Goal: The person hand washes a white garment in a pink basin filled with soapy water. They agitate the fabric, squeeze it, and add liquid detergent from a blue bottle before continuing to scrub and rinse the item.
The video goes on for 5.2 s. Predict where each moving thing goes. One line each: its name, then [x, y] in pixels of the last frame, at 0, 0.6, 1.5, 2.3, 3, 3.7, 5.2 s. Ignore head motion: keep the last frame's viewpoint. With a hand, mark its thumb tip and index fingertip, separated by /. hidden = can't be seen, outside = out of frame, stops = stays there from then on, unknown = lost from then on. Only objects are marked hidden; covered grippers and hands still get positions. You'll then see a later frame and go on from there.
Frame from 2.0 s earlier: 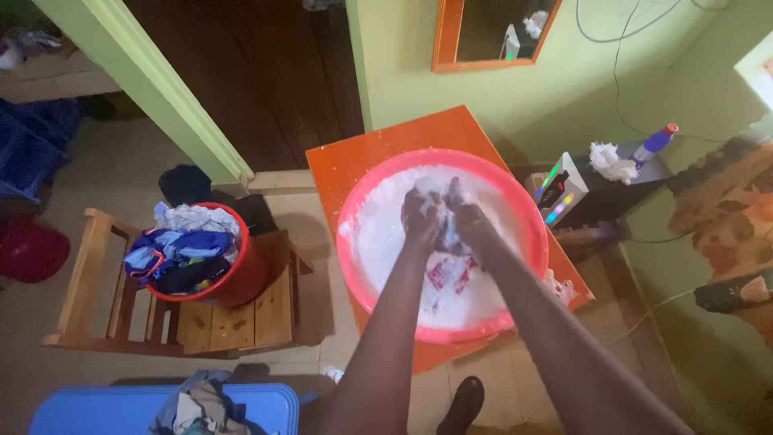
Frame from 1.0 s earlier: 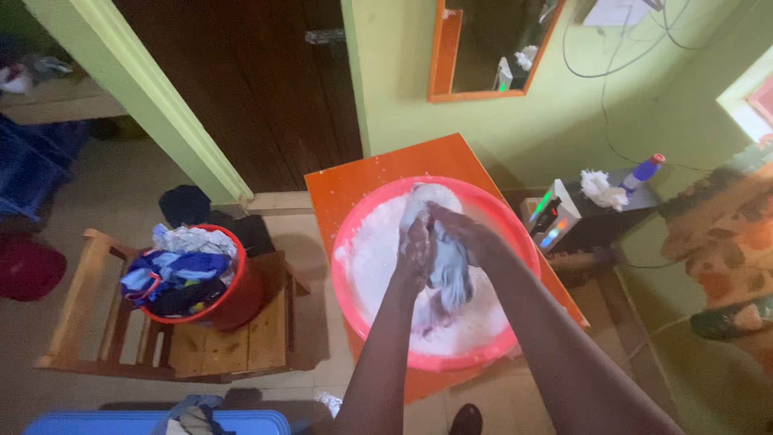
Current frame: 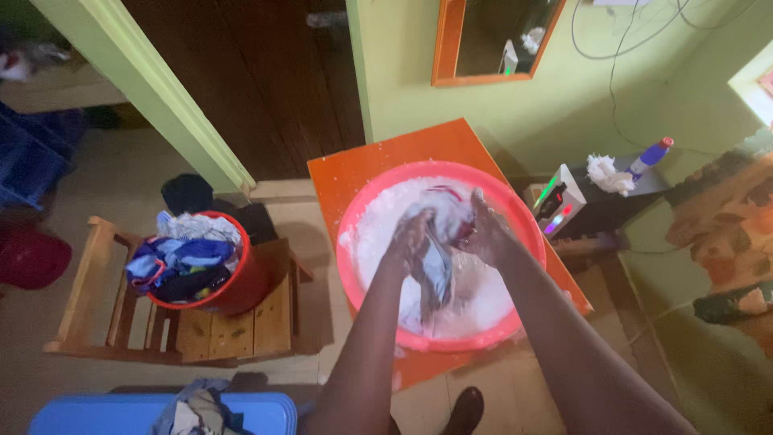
white garment with red stripes: [436, 248] [417, 250] [423, 245] [426, 242] [422, 246] [433, 258] [428, 245]
left hand: [427, 216]/[433, 227] [416, 258]/[412, 254] [409, 241]/[403, 240] [411, 251]/[403, 247] [398, 250]/[391, 238] [396, 231]/[388, 216] [379, 203]/[373, 196]
right hand: [480, 193]/[458, 210] [431, 291]/[431, 295] [455, 260]/[449, 256] [477, 218]/[466, 220] [469, 230]/[455, 225] [498, 222]/[493, 220] [514, 210]/[518, 226]

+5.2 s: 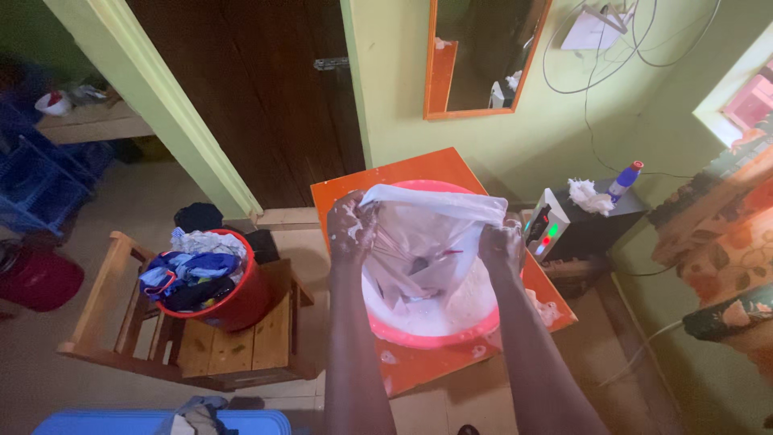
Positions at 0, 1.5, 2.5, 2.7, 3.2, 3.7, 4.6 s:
white garment with red stripes: [419, 242] [425, 242] [400, 261] [400, 261] [400, 257] [404, 239] [414, 247]
left hand: [375, 203]/[371, 197] [355, 230]/[368, 229] [363, 203]/[382, 204] [363, 203]/[379, 210] [346, 204]/[359, 199] [372, 212]/[364, 202] [400, 221]/[407, 229]
right hand: [494, 213]/[499, 228] [484, 209]/[484, 196] [431, 224]/[424, 214] [415, 225]/[404, 210] [402, 235]/[404, 238] [428, 170]/[429, 182] [400, 177]/[401, 188]

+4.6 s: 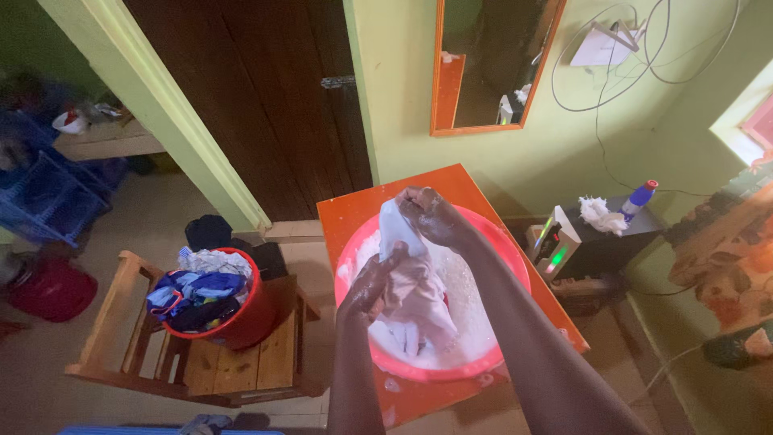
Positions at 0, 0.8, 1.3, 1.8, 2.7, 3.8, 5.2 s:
white garment with red stripes: [412, 275] [425, 267] [442, 263] [442, 273] [432, 291] [412, 298] [412, 298]
left hand: [398, 248]/[406, 254] [386, 242]/[420, 230] [405, 237]/[434, 227] [415, 256]/[435, 250] [400, 269]/[410, 267] [438, 230]/[431, 235] [480, 205]/[486, 202]
right hand: [398, 204]/[398, 214] [439, 201]/[424, 208] [469, 230]/[459, 229] [472, 257]/[469, 251] [448, 257]/[443, 252] [491, 242]/[484, 238] [491, 207]/[488, 210]

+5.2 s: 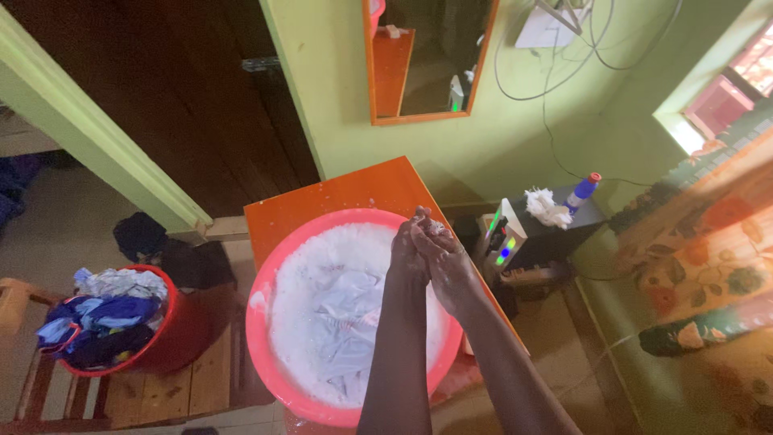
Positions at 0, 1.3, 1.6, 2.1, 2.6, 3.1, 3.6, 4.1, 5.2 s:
left hand: [418, 216]/[424, 212] [385, 247]/[393, 250] [341, 247]/[352, 244] [400, 236]/[383, 225] [486, 204]/[486, 188] [560, 174]/[553, 156] [573, 154]/[564, 150] [597, 148]/[581, 146] [564, 179]/[556, 169]
right hand: [418, 231]/[415, 234] [377, 199]/[385, 210] [364, 276]/[369, 265] [383, 271]/[383, 237] [477, 215]/[482, 194] [566, 180]/[569, 166] [591, 165]/[593, 152] [581, 173]/[581, 163] [577, 187]/[579, 184]

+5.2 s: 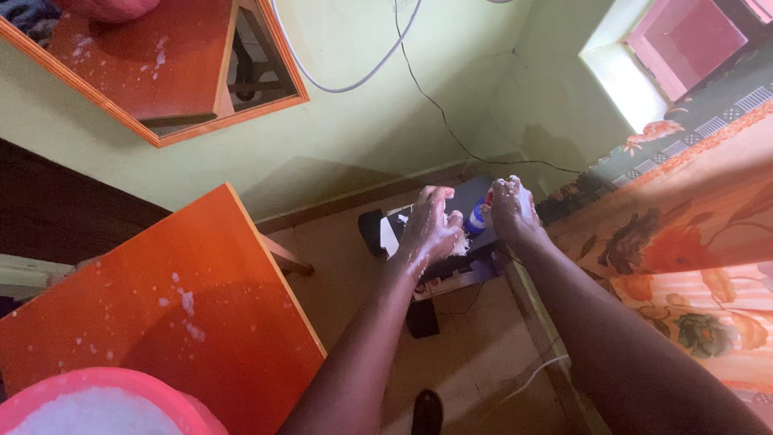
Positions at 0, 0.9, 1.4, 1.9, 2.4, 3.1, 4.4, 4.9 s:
blue detergent bottle with red cap: [478, 216] [487, 221] [486, 226] [278, 352] outside outside outside outside
left hand: [456, 215]/[449, 193] [460, 229]/[464, 204] [522, 232]/[502, 209] [323, 349]/[315, 323] outside outside outside outside
right hand: [488, 208]/[491, 202] [494, 208]/[502, 199] [491, 202]/[509, 195] [262, 322]/[325, 313] outside outside outside outside

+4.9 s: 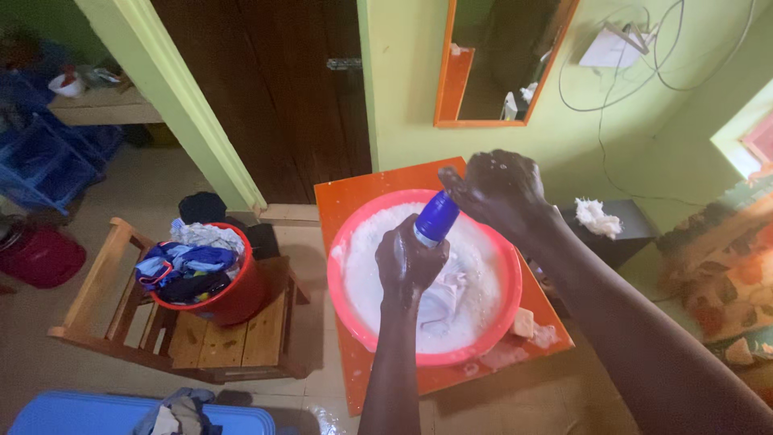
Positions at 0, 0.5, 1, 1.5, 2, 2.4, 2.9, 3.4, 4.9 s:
blue detergent bottle with red cap: [432, 224] [444, 231] [449, 236] [442, 232] [445, 237] [447, 236] [443, 237] [450, 232] [441, 237]
left hand: [439, 240]/[430, 230] [453, 247]/[445, 238] [462, 265]/[455, 256] [454, 260]/[443, 246] [454, 263]/[447, 247] [456, 261]/[447, 239] [455, 266]/[449, 259] [460, 261]/[451, 245] [452, 267]/[448, 256]
right hand: [445, 174]/[480, 185] [447, 183]/[475, 198] [455, 196]/[470, 197] [453, 187]/[485, 197] [461, 206]/[465, 197] [456, 189]/[485, 204] [452, 208]/[452, 197] [455, 183]/[484, 209] [462, 202]/[478, 206]

